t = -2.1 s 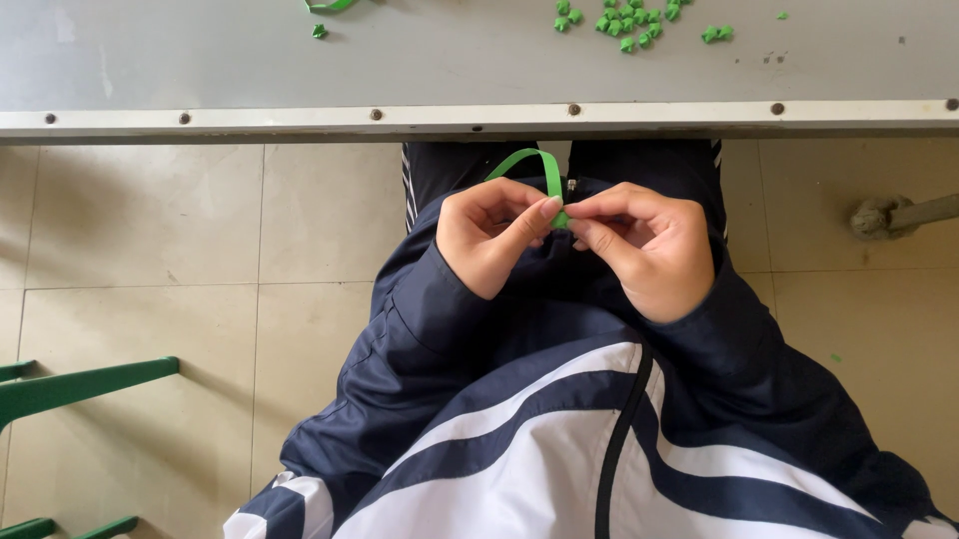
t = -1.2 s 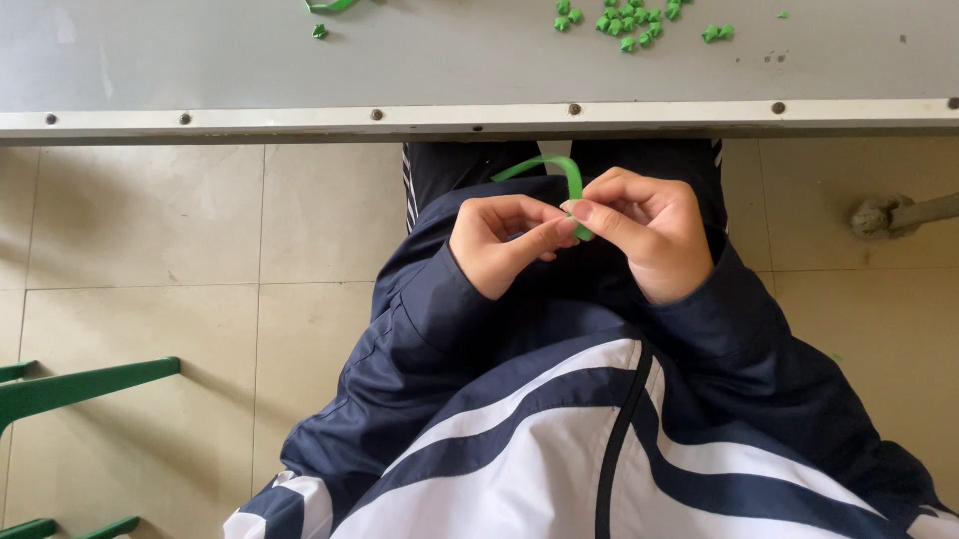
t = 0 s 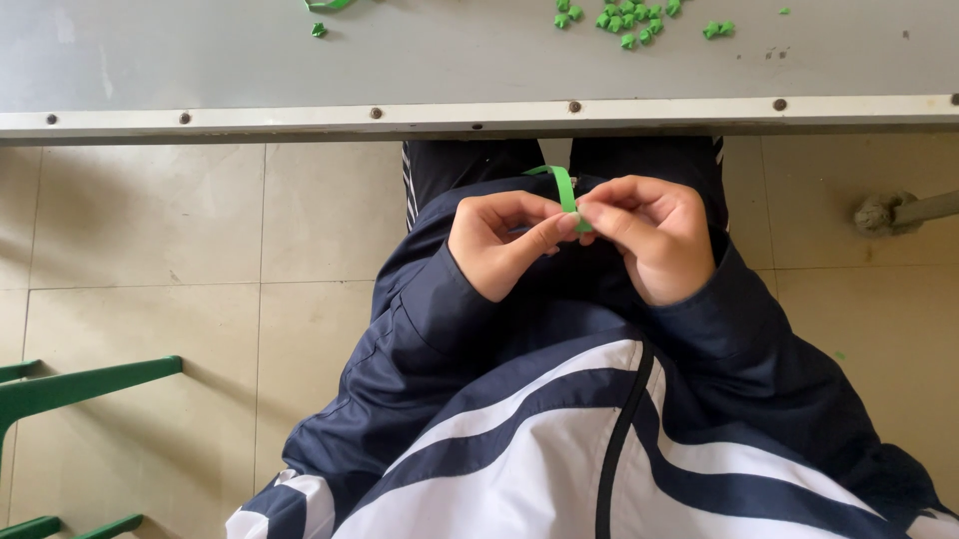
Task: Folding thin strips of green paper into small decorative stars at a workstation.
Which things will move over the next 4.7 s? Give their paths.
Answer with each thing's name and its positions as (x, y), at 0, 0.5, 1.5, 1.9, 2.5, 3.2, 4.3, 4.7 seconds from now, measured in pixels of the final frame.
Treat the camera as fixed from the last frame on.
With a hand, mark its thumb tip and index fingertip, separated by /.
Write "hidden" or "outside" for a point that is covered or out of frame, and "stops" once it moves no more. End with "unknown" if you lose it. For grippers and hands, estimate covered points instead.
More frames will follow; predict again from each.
green paper strip: (565, 187) (577, 186) (581, 181) (563, 173) (556, 176) (551, 175) (551, 174) (588, 181)
left hand: (577, 219)/(572, 216) (583, 233)/(578, 231) (584, 232)/(578, 223) (567, 206)/(562, 204) (559, 201)/(558, 204) (555, 196)/(553, 198) (559, 203)/(557, 204) (581, 230)/(576, 227)
right hand: (588, 209)/(584, 203) (579, 208)/(584, 215) (590, 201)/(590, 208) (578, 216)/(577, 201) (572, 229)/(576, 209) (575, 218)/(576, 204) (572, 220)/(579, 199) (579, 201)/(581, 205)

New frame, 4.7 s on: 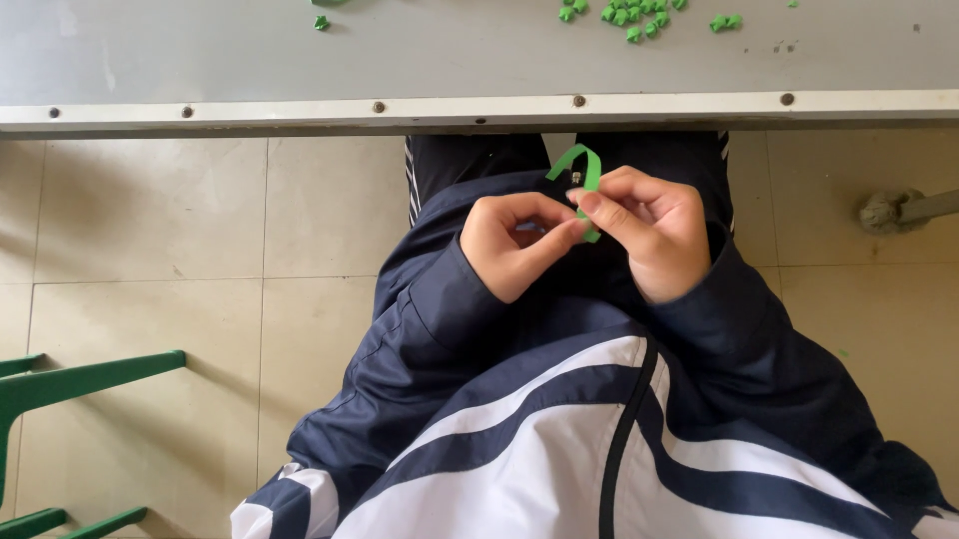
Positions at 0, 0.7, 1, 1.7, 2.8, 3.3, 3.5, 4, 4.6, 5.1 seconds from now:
green paper strip: (592, 175) (604, 175) (569, 171) (562, 172) (568, 176) (588, 175) (597, 173) (557, 206) (600, 258) (600, 258)
left hand: (585, 226)/(580, 222) (586, 224)/(584, 221) (569, 203)/(569, 203) (567, 197)/(570, 206) (585, 211)/(581, 203) (579, 223)/(577, 210) (572, 221)/(577, 205) (558, 208)/(571, 191) (563, 215)/(568, 190) (559, 198)/(558, 191)
right hand: (583, 196)/(585, 200) (584, 193)/(594, 216) (575, 209)/(577, 200) (578, 218)/(582, 200) (601, 188)/(592, 194) (576, 210)/(578, 193) (576, 203)/(581, 189) (610, 187)/(577, 207) (570, 208)/(580, 199) (565, 212)/(570, 203)

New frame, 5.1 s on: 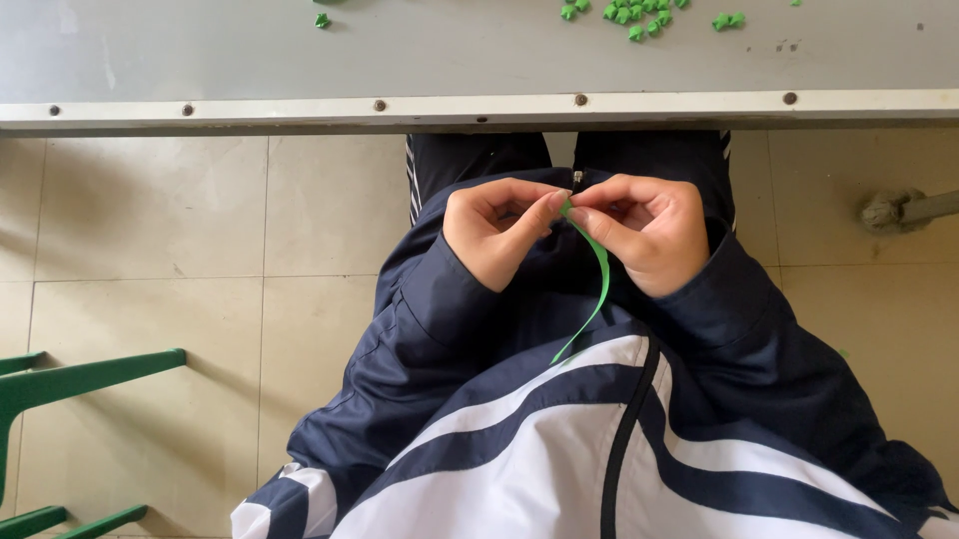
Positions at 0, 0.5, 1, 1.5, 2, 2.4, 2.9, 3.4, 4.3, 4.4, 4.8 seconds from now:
left hand: (561, 198)/(561, 190) (581, 201)/(583, 195) (566, 194)/(565, 190) (567, 192)/(564, 183) (566, 189)/(562, 183) (568, 203)/(569, 193) (561, 194)/(566, 197) (558, 194)/(564, 198) (569, 204)/(573, 196) (571, 205)/(572, 195) (572, 223)/(573, 191)
right hand: (567, 212)/(572, 202) (573, 210)/(581, 196) (573, 218)/(579, 193) (565, 218)/(571, 196) (564, 216)/(570, 199) (569, 208)/(576, 196) (572, 207)/(580, 190) (574, 205)/(580, 192) (577, 206)/(585, 187) (576, 207)/(585, 191) (578, 220)/(584, 212)

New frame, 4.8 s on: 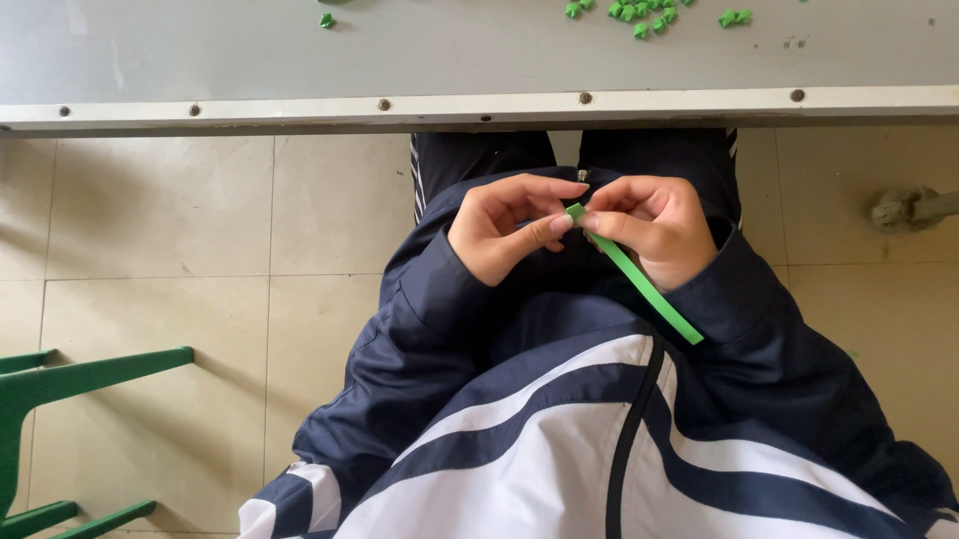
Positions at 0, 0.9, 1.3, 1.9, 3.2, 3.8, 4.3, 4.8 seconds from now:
green paper strip: (623, 264) (633, 266) (631, 266) (589, 247) (572, 204) (593, 240) (566, 203) (574, 201)
left hand: (576, 220)/(578, 187) (574, 229)/(573, 185) (570, 216)/(578, 204) (583, 217)/(579, 191) (564, 202)/(575, 185) (563, 194)/(574, 178) (560, 191)/(563, 189) (575, 201)/(572, 202)
right hand: (583, 217)/(588, 209) (592, 226)/(582, 219) (585, 222)/(579, 212) (577, 214)/(591, 197) (575, 206)/(576, 199) (570, 202)/(582, 195) (562, 210)/(573, 198) (562, 214)/(580, 206)

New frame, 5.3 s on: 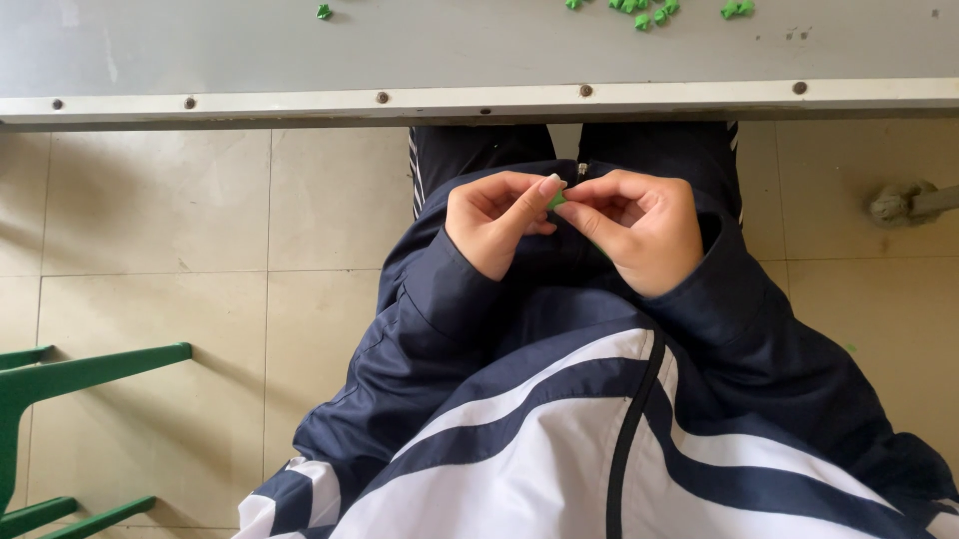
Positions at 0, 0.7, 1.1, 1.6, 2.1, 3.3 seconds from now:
green paper strip: (557, 201) (555, 200) (561, 196) (592, 247) (559, 200) (561, 196)
left hand: (558, 182)/(557, 182) (556, 177)/(557, 183) (558, 179)/(556, 177) (567, 192)/(568, 196) (557, 191)/(554, 197) (558, 196)/(558, 202)

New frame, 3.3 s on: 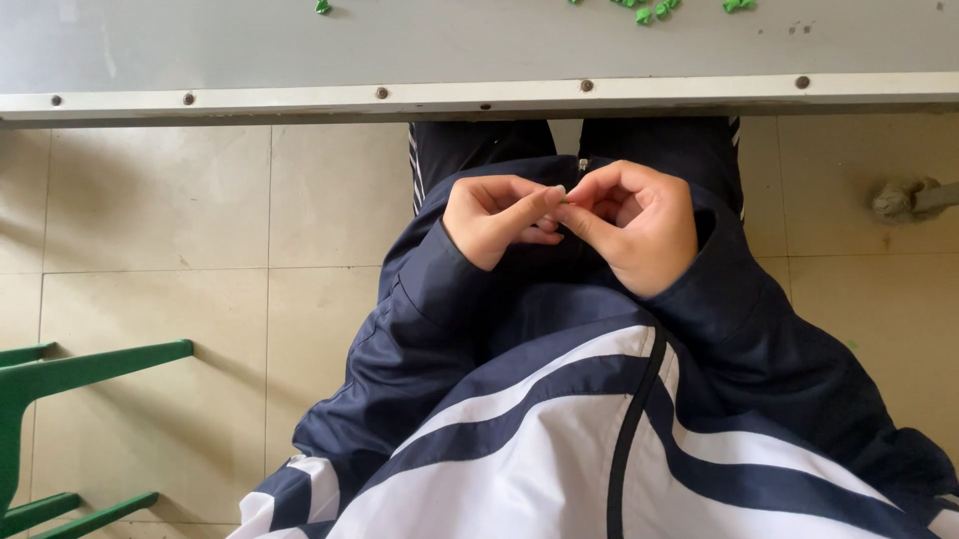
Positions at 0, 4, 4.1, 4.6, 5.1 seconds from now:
green paper strip: (562, 192) (585, 177) (581, 186) (554, 198) (551, 206)
left hand: (559, 191)/(559, 197) outside (434, 76)/(464, 90) (546, 193)/(549, 191) (544, 200)/(544, 188)
right hand: (551, 208)/(567, 196) (594, 187)/(592, 173) (589, 195)/(593, 189) (560, 207)/(563, 199) (560, 208)/(562, 208)

